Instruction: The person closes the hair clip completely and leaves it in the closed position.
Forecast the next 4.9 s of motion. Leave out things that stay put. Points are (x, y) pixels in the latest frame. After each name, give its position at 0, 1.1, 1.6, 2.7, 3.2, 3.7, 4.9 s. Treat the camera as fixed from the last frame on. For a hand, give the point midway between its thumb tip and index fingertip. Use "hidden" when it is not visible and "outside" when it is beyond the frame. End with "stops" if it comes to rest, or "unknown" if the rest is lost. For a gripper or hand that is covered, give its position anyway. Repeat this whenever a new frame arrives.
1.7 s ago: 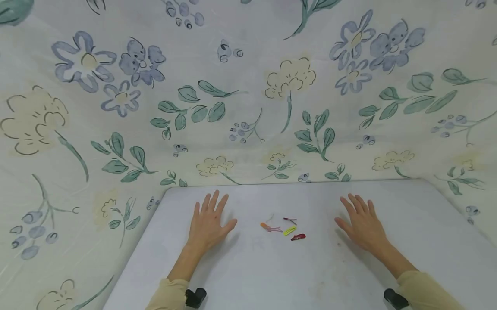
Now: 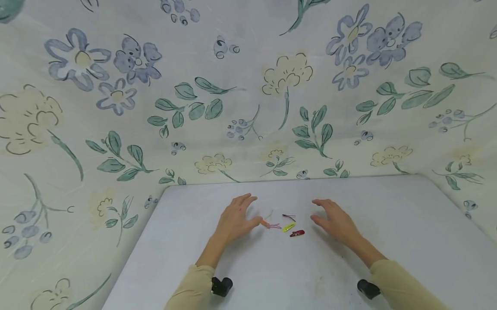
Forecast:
red snap hair clip: (289, 217) (289, 217) (289, 217) (290, 215) (290, 216) (289, 214) (281, 209)
left hand: (246, 206) (268, 207) (273, 207) (272, 215) (273, 215) (272, 214) (263, 210)
right hand: (299, 209) (285, 210) (283, 210) (282, 217) (282, 217) (280, 215) (273, 210)

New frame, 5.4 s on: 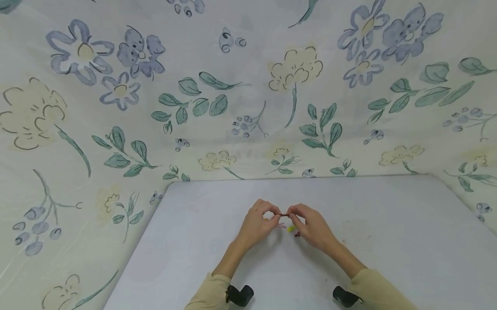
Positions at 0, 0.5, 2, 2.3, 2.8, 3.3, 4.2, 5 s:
red snap hair clip: (284, 214) (283, 218) (280, 220) (280, 222) (279, 227) (277, 233) stops
left hand: (266, 214) (267, 218) (265, 219) (263, 222) (262, 228) (260, 233) (260, 235) (259, 229)
right hand: (275, 215) (275, 218) (271, 221) (271, 224) (270, 230) (269, 234) (269, 234) (268, 230)

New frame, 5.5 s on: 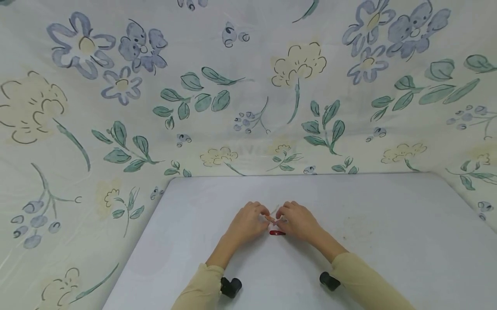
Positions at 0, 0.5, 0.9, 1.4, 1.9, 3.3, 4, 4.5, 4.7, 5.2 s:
orange snap hair clip: (269, 219) (269, 219) (269, 219) (268, 217) (269, 217) (274, 206) (281, 205) (285, 206) (287, 204) (289, 202)
left hand: (255, 218) (255, 211) (254, 213) (254, 216) (253, 215) (257, 205) (264, 204) (269, 205) stops
right hand: (265, 221) (259, 215) (258, 215) (260, 219) (260, 217) (266, 205) (272, 202) (276, 204) (277, 202) (279, 201)

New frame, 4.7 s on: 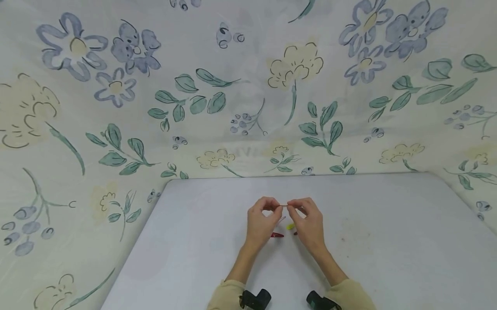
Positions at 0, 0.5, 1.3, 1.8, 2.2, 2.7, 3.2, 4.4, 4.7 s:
orange snap hair clip: (284, 206) (286, 204) (285, 206) (285, 206) (284, 205) (283, 204) (280, 210) (275, 235) (274, 238)
left hand: (268, 206) (269, 205) (269, 207) (267, 207) (268, 206) (264, 205) (263, 210) (259, 235) (258, 238)
right hand: (275, 204) (277, 203) (276, 205) (275, 206) (275, 204) (273, 204) (271, 212) (267, 235) (266, 238)

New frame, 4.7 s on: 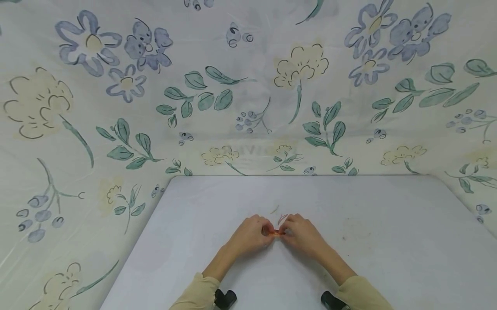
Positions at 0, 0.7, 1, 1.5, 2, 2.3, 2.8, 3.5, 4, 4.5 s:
left hand: (260, 234) (260, 237) (260, 237) (261, 235) (262, 220) (264, 210) (264, 206) (262, 208) stops
right hand: (268, 235) (267, 238) (267, 238) (270, 235) (274, 220) (273, 210) (270, 202) (267, 202) (266, 207) (266, 209)

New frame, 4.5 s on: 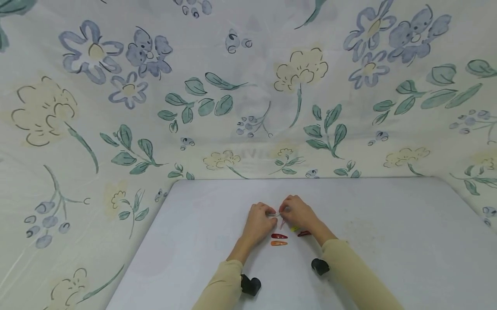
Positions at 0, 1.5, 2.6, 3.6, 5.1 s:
pale white snap hair clip: (277, 213) (277, 211) (279, 207) (291, 209) (291, 212)
left hand: (263, 216) (260, 211) (262, 205) (274, 209) (275, 211)
right hand: (268, 213) (268, 212) (271, 207) (283, 208) (283, 211)

